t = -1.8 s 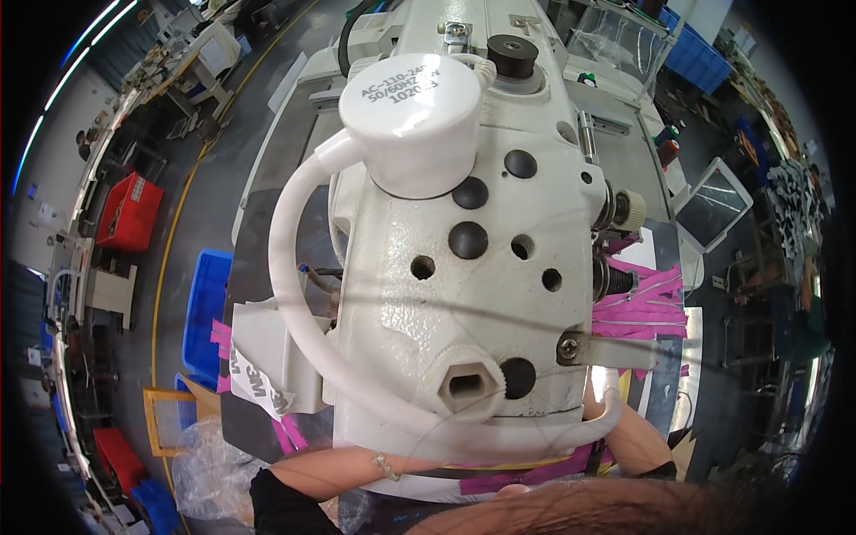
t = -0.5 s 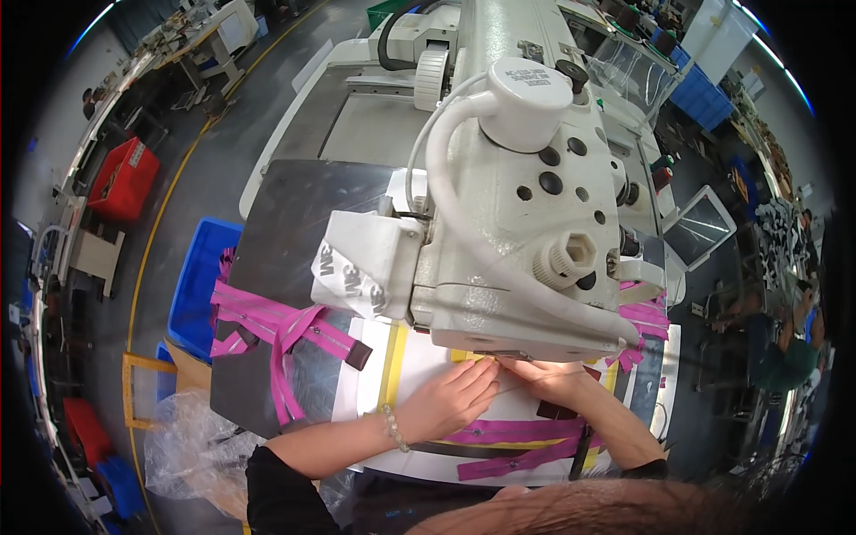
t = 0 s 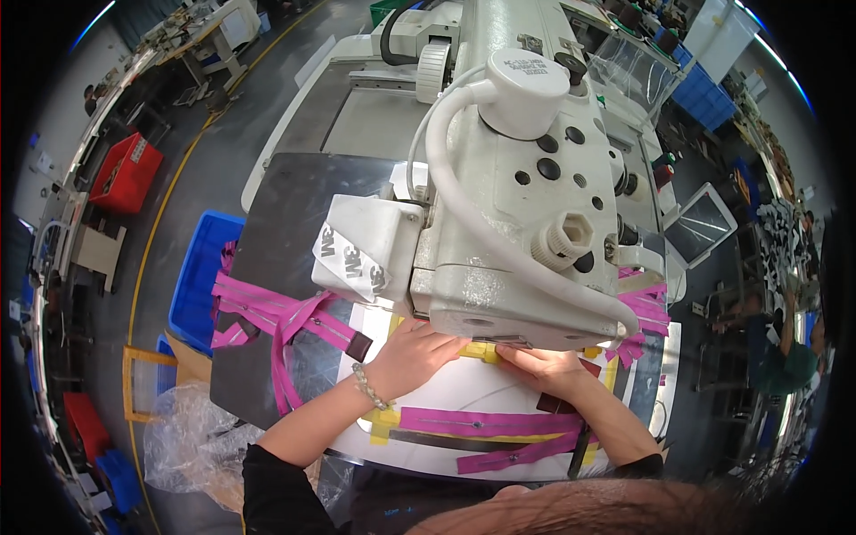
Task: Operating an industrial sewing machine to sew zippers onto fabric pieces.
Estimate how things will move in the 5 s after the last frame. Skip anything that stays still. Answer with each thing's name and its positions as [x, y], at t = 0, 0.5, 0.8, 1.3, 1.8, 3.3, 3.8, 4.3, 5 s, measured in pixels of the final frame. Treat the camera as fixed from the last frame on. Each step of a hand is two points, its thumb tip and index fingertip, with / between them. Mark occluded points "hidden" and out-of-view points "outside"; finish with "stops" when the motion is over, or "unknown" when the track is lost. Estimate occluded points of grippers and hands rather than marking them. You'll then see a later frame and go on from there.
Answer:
pink zipper with brown end tab: hidden [597, 343] [581, 337] [571, 334] [570, 336] [574, 332] [573, 333] [566, 328] [572, 317]
left hand: [456, 360]/[462, 343] [449, 357]/[468, 341] [458, 349]/[482, 335] [461, 354]/[472, 334] [460, 351]/[469, 333] [452, 347]/[466, 323] [450, 344]/[466, 318] [439, 336]/[455, 312] [445, 317]/[452, 279]
right hand: [509, 361]/[500, 351] [505, 362]/[503, 353] [509, 359]/[503, 347] [509, 358]/[498, 342] [491, 360]/[485, 331] [477, 360]/[486, 330] [478, 353]/[487, 329] [484, 357]/[490, 344] [499, 343]/[501, 329]

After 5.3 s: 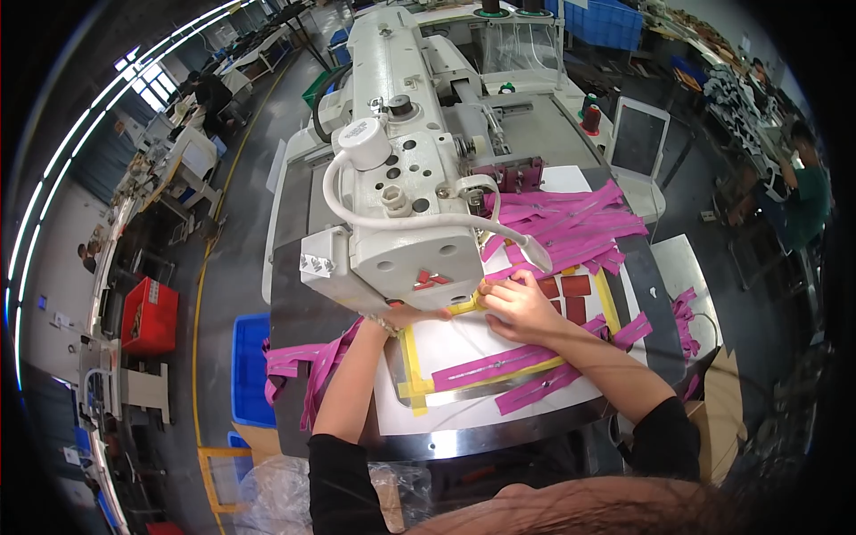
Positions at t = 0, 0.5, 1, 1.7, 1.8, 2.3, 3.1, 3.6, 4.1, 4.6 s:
pink zipper with brown end tab: [548, 265] [545, 283] [544, 286] [540, 287] [542, 286] [547, 289] [565, 321] [567, 305] [546, 388] [517, 392]
left hand: [452, 319]/[444, 291] [455, 336]/[437, 298] [474, 339]/[445, 310] [475, 336]/[439, 312] [478, 337]/[443, 314] [474, 336]/[447, 314] [473, 335]/[467, 316] [476, 335]/[469, 314] [469, 341]/[469, 311] [454, 332]/[448, 347]
right hand: [492, 316]/[490, 304] [494, 331]/[488, 321] [500, 327]/[493, 318] [510, 307]/[500, 289] [512, 311]/[506, 293] [507, 312]/[484, 303] [522, 334]/[505, 335] [533, 321]/[511, 316] [527, 375]/[504, 364] [502, 391]/[489, 387]

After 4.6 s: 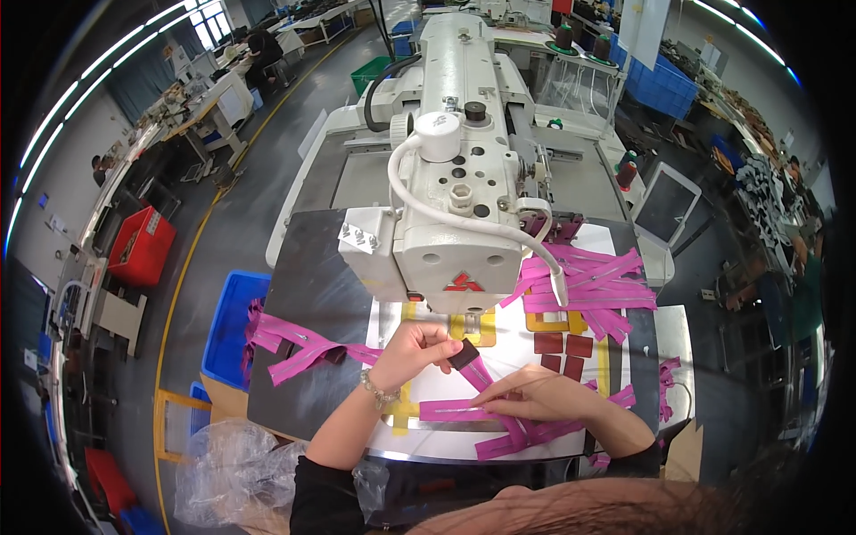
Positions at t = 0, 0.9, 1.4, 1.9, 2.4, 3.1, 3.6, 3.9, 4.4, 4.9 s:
pink zipper with brown end tab: [506, 415] [496, 414] [476, 406] [483, 403] [483, 405] [480, 405] [467, 424] [371, 399] [326, 295] [326, 302]
left hand: [460, 343]/[449, 356] [468, 355]/[466, 347] [460, 336]/[461, 332] [458, 335]/[460, 328] [458, 334]/[459, 327] [458, 334]/[455, 328] [454, 393]/[462, 388] [360, 364]/[367, 349] [321, 303]/[311, 284] [497, 449]/[510, 399]
right hand: [491, 410]/[479, 403] [488, 416]/[470, 403] [476, 388]/[477, 360] [478, 386]/[477, 387] [483, 382]/[482, 392] [485, 382]/[479, 391] [478, 401]/[466, 404] [468, 421]/[449, 416] [486, 417]/[469, 407] [522, 442]/[535, 432]

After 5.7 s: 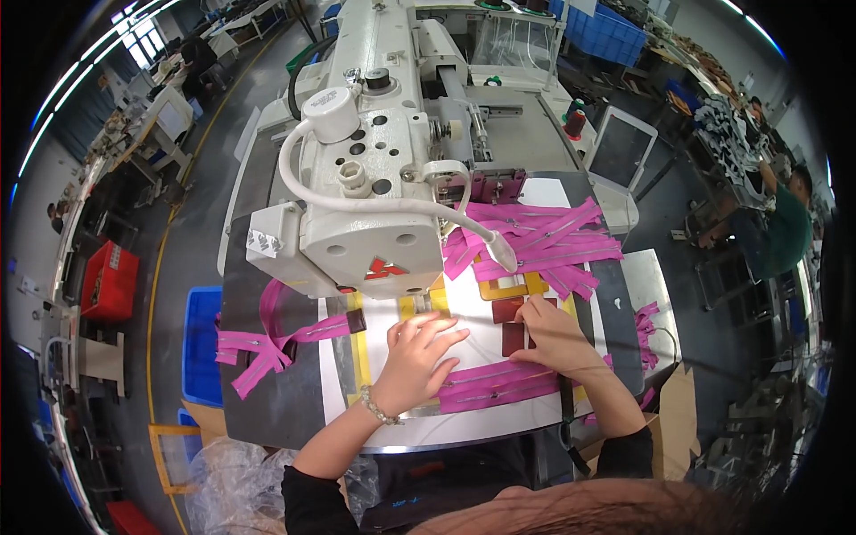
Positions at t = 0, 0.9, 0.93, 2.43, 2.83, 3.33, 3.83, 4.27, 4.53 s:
brown leather tab: [514, 338] [458, 355] [459, 356] [446, 337] stops
left hand: [453, 361]/[463, 333] [448, 371]/[458, 359] [447, 371]/[458, 360] [446, 343]/[438, 346] stops
right hand: [515, 358]/[523, 321] [462, 347]/[458, 343] [461, 346]/[459, 343] [454, 350]/[453, 343] [454, 350]/[454, 344] [457, 346]/[456, 345] stops

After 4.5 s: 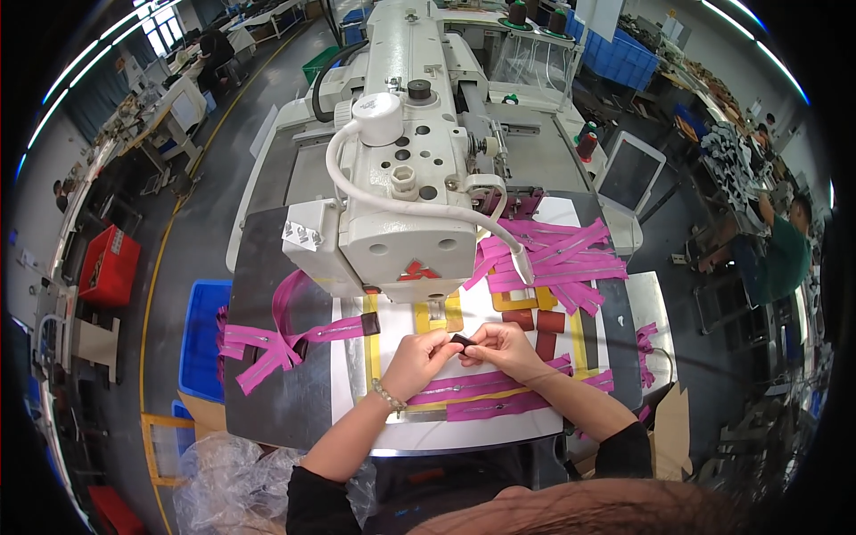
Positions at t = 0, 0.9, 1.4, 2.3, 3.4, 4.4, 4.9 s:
brown leather tab: [461, 342] [461, 351] [462, 365] [462, 346] [460, 348] [437, 311] [441, 310]
left hand: [458, 346]/[444, 353] [457, 355]/[441, 361] [459, 366]/[444, 366] [459, 342]/[445, 354] [457, 344]/[446, 352] [422, 325]/[414, 324] [429, 342]/[437, 326]
right hand: [469, 350]/[466, 349] [468, 355]/[468, 355] [467, 374]/[473, 376] [465, 352]/[472, 357] [465, 349]/[470, 356] [437, 306]/[450, 318] [438, 304]/[448, 316]

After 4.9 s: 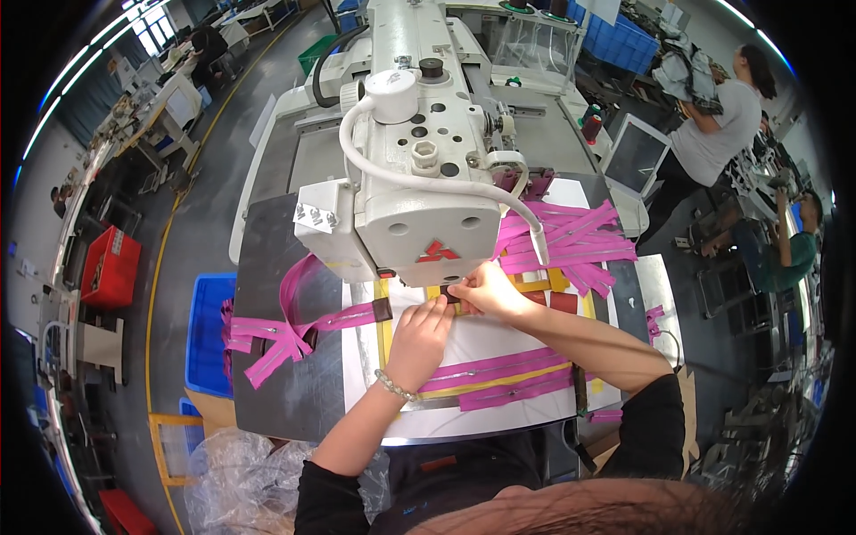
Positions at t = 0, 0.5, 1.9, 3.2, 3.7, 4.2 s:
pink zipper: hidden hidden hidden [582, 250] [565, 251] [525, 281]
left hand: [441, 326]/[449, 309] [447, 332]/[449, 312] [427, 324]/[445, 304] stops
right hand: [449, 287]/[460, 299] [450, 290]/[464, 300] [484, 319]/[461, 304] [547, 266]/[549, 261] [548, 260]/[550, 255] [497, 290]/[499, 284]

